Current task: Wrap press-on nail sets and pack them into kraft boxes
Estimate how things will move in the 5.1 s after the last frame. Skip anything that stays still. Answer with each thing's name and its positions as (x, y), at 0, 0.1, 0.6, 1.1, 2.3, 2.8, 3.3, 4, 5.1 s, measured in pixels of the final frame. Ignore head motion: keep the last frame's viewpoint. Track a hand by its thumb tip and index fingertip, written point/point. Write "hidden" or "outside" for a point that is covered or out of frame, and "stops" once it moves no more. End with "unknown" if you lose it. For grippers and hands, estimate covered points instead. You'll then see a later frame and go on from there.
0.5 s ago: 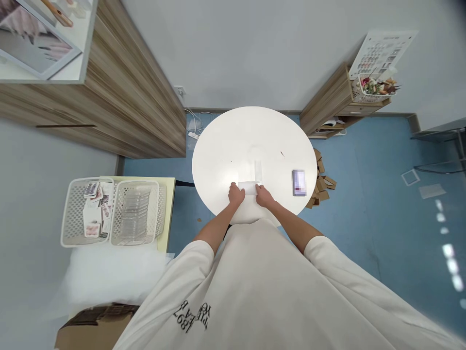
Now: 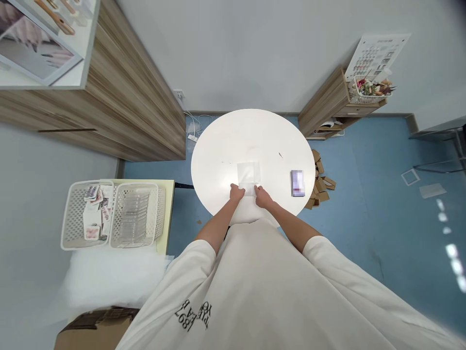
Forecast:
press-on nail set in translucent white wrap: (248, 183) (248, 182) (254, 178) (254, 178) (256, 182) (255, 185) (253, 182) (250, 181) (212, 176)
left hand: (245, 191)/(239, 188) (246, 192)/(242, 189) (257, 192)/(253, 188) (255, 193)/(256, 189) (253, 198)/(258, 189) (255, 197)/(256, 193) (247, 199)/(250, 188) (246, 199)/(253, 187) (206, 192)/(211, 180)
right hand: (258, 200)/(254, 186) (258, 200)/(255, 186) (260, 197)/(255, 187) (259, 196)/(256, 187) (263, 201)/(257, 192) (260, 198)/(257, 194) (260, 180)/(258, 178) (257, 192)/(255, 180) (225, 189)/(223, 179)

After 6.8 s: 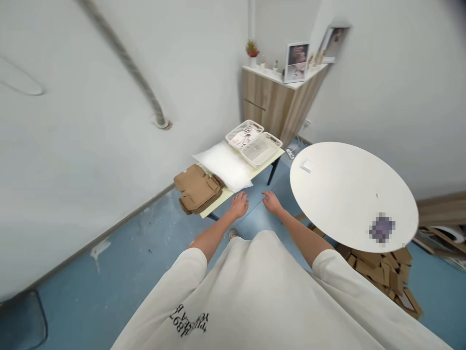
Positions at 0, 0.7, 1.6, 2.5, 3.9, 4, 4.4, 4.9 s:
brown kraft mailer box: (195, 186) (196, 184) (189, 182) (258, 154) (336, 188) stops
left hand: (247, 204)/(247, 196) (202, 204)/(199, 201) (188, 197)/(191, 195) (251, 174)/(257, 164) (327, 192)/(328, 190) (325, 192)/(327, 190) (320, 195)/(328, 188) (330, 192)/(330, 190)
right hand: (264, 198)/(261, 193) (213, 196)/(209, 193) (203, 187)/(202, 187) (266, 171)/(265, 159) (338, 199)/(340, 198) (335, 200)/(341, 199) (334, 204)/(342, 201) (343, 200)/(345, 203)

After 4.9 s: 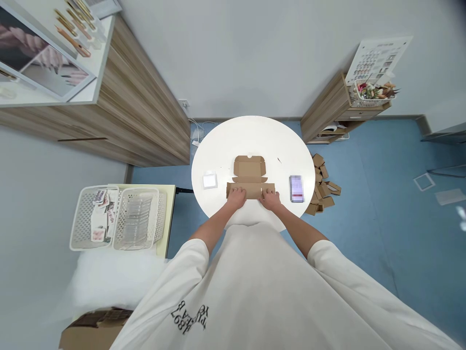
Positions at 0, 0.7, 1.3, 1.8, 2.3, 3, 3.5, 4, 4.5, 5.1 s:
left hand: (246, 199)/(244, 193) (247, 198)/(250, 186) (247, 198)/(248, 190) (239, 198)/(240, 187) (233, 195)/(232, 186) (241, 201)/(242, 189) (238, 200)/(241, 195) (238, 199)/(243, 190) stops
right hand: (259, 198)/(263, 194) (259, 177)/(259, 174) (255, 190)/(256, 180) (253, 197)/(255, 181) (253, 198)/(255, 181) (253, 198)/(255, 181) (254, 198)/(255, 181) (254, 197)/(255, 181) (269, 200)/(270, 189) (264, 194)/(264, 186)

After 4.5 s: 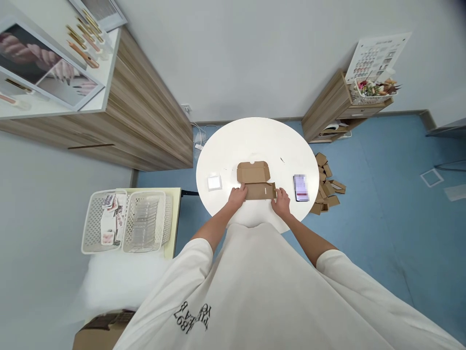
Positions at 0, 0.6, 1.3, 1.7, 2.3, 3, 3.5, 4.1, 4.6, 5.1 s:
press-on nail set in translucent white wrap: (214, 182) (214, 182) (214, 182) (214, 182) (214, 182) (213, 182) (214, 183) (233, 179) (256, 191) (254, 189)
left hand: (243, 200)/(246, 191) (244, 200)/(247, 192) (244, 200)/(247, 192) (244, 200)/(247, 191) (244, 200)/(247, 192) (212, 184)/(206, 180) (214, 184)/(208, 182) (232, 184)/(229, 179) (253, 194)/(255, 189) (256, 198)/(260, 194)
right hand: (274, 200)/(274, 189) (269, 194)/(268, 186) (265, 197)/(264, 193) (262, 198)/(263, 193) (264, 198)/(259, 183) (263, 197)/(259, 182) stops

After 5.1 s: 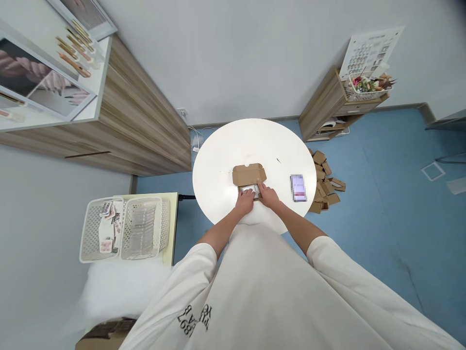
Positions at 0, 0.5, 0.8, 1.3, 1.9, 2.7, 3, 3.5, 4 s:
brown kraft mailer box: (249, 182) (250, 182) (249, 183) (250, 184) (249, 186) (249, 192) (250, 193) (249, 189) (249, 189)
left hand: (253, 200)/(256, 196) (237, 191)/(237, 185) (238, 182)/(229, 176) (240, 181)/(239, 181) (228, 172)/(238, 177) (238, 202)/(240, 195) (240, 205)/(240, 193) (236, 192)/(236, 183) (236, 191)/(239, 185)
right hand: (258, 199)/(257, 180) (266, 188)/(268, 178) (262, 180)/(266, 174) (262, 179)/(262, 180) (273, 172)/(264, 174) (260, 202)/(259, 197) (260, 203)/(259, 194) (263, 193)/(263, 181) (264, 191)/(262, 182)

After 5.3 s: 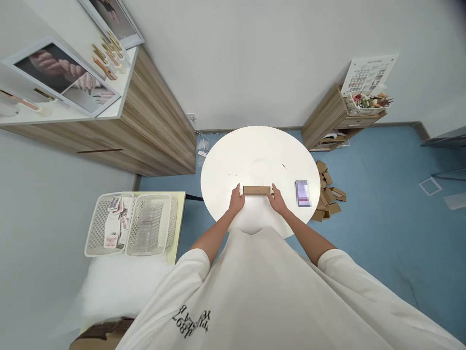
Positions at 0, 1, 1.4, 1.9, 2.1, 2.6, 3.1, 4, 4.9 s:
brown kraft mailer box: (256, 191) (255, 202) (267, 203) (326, 209) (344, 209) hidden hidden hidden hidden
left hand: (242, 196)/(241, 184) (246, 213)/(248, 206) (257, 216)/(262, 206) (312, 220)/(311, 204) (332, 221)/(331, 206) (349, 220)/(345, 205) (343, 221)/(341, 209) (267, 230)/(264, 217) (208, 244)/(204, 235)
right hand: (269, 195)/(272, 184) (267, 210)/(266, 205) (278, 212)/(278, 204) (338, 224)/(338, 213) (358, 224)/(357, 214) (370, 226)/(368, 217) (359, 224)/(353, 217) (283, 224)/(279, 217) (219, 235)/(214, 231)

